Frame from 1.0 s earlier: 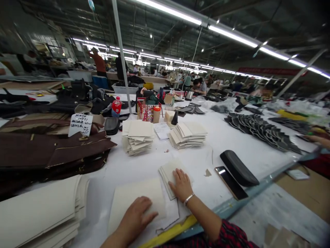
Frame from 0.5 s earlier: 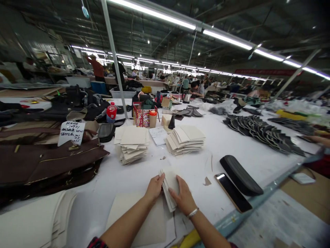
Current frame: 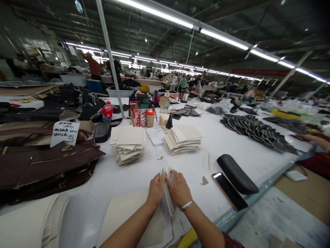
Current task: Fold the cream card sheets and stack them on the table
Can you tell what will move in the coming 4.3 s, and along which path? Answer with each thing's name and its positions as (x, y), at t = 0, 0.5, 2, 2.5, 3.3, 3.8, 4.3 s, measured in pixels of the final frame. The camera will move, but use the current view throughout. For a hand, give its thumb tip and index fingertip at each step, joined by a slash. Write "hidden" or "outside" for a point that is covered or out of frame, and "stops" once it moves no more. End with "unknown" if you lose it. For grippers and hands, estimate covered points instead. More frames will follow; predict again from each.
bunch of small cream cards: (169, 192) (172, 194) (183, 177) (179, 172) (169, 185) (171, 189) (171, 188)
left hand: (165, 173)/(167, 179) (167, 180)/(171, 178) unknown
right hand: (169, 178)/(171, 172) (172, 175)/(174, 176) (182, 190)/(185, 182) (175, 192)/(181, 180) (178, 193)/(175, 182) (175, 190)/(173, 184) (172, 186)/(177, 186)

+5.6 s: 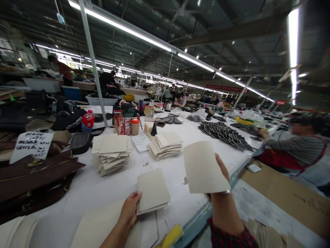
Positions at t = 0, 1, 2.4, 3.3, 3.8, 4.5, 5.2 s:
bunch of small cream cards: (153, 190) (137, 185) (140, 185) (95, 201) (111, 195) (117, 193) (104, 196)
small cream card: (204, 168) (178, 180) stops
small cream card: hidden hidden hidden (151, 153) (138, 173) stops
left hand: (144, 192)/(143, 192) (134, 188)/(137, 186) (138, 184)/(139, 190) (79, 204)/(84, 201) (106, 194)/(112, 186) (107, 193)/(114, 191) (82, 199)/(88, 199)
right hand: (216, 158)/(203, 160) (137, 198)/(140, 182) (140, 175)/(141, 176) (143, 164)/(147, 161) (109, 197)/(111, 187) (127, 183)/(125, 191) (146, 166)/(147, 169)

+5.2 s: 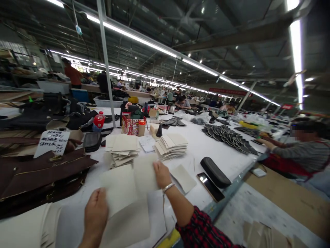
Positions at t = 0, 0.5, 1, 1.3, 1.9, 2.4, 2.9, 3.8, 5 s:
bunch of small cream cards: (120, 189) (109, 200) (138, 196) (127, 212) (120, 221) (118, 224) (117, 225) (118, 223) (119, 222)
small cream card: (146, 173) (168, 175) stops
left hand: (102, 190)/(106, 191) (98, 203)/(102, 200) outside/(113, 231) outside/(101, 241) outside outside outside outside outside
right hand: (156, 163)/(156, 167) (143, 201)/(145, 186) (143, 199)/(140, 198) (132, 215)/(131, 214) (124, 224)/(124, 221) (122, 227)/(123, 224) (121, 228)/(123, 224) (122, 226)/(124, 222) (135, 227)/(140, 226)

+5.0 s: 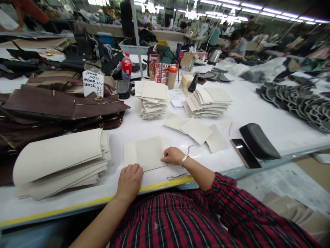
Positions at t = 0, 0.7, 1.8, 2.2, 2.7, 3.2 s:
left hand: (144, 173)/(144, 172) (156, 175)/(157, 165) (142, 172)/(134, 158) (142, 171)/(136, 153) (141, 170)/(139, 154) (141, 171)/(140, 155)
right hand: (162, 160)/(166, 161) (154, 145)/(156, 142) (153, 147)/(151, 149) (152, 143)/(151, 143) (157, 140)/(161, 144) (158, 141)/(163, 144)

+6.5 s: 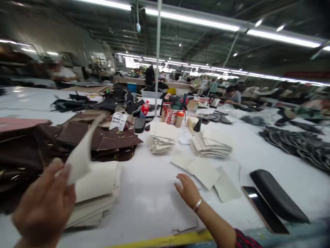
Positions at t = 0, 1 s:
small cream card: (203, 172) (214, 157)
large cream sheet: (82, 153) (166, 196)
left hand: (82, 184)/(74, 168) (186, 170)/(186, 161)
right hand: (176, 183)/(175, 177) (224, 161)/(218, 160)

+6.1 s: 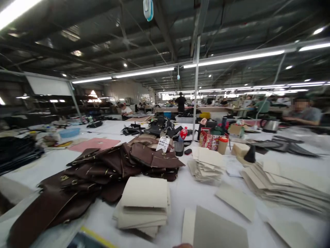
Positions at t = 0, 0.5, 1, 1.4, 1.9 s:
small cream card: hidden hidden (224, 246) (217, 232) (202, 221)

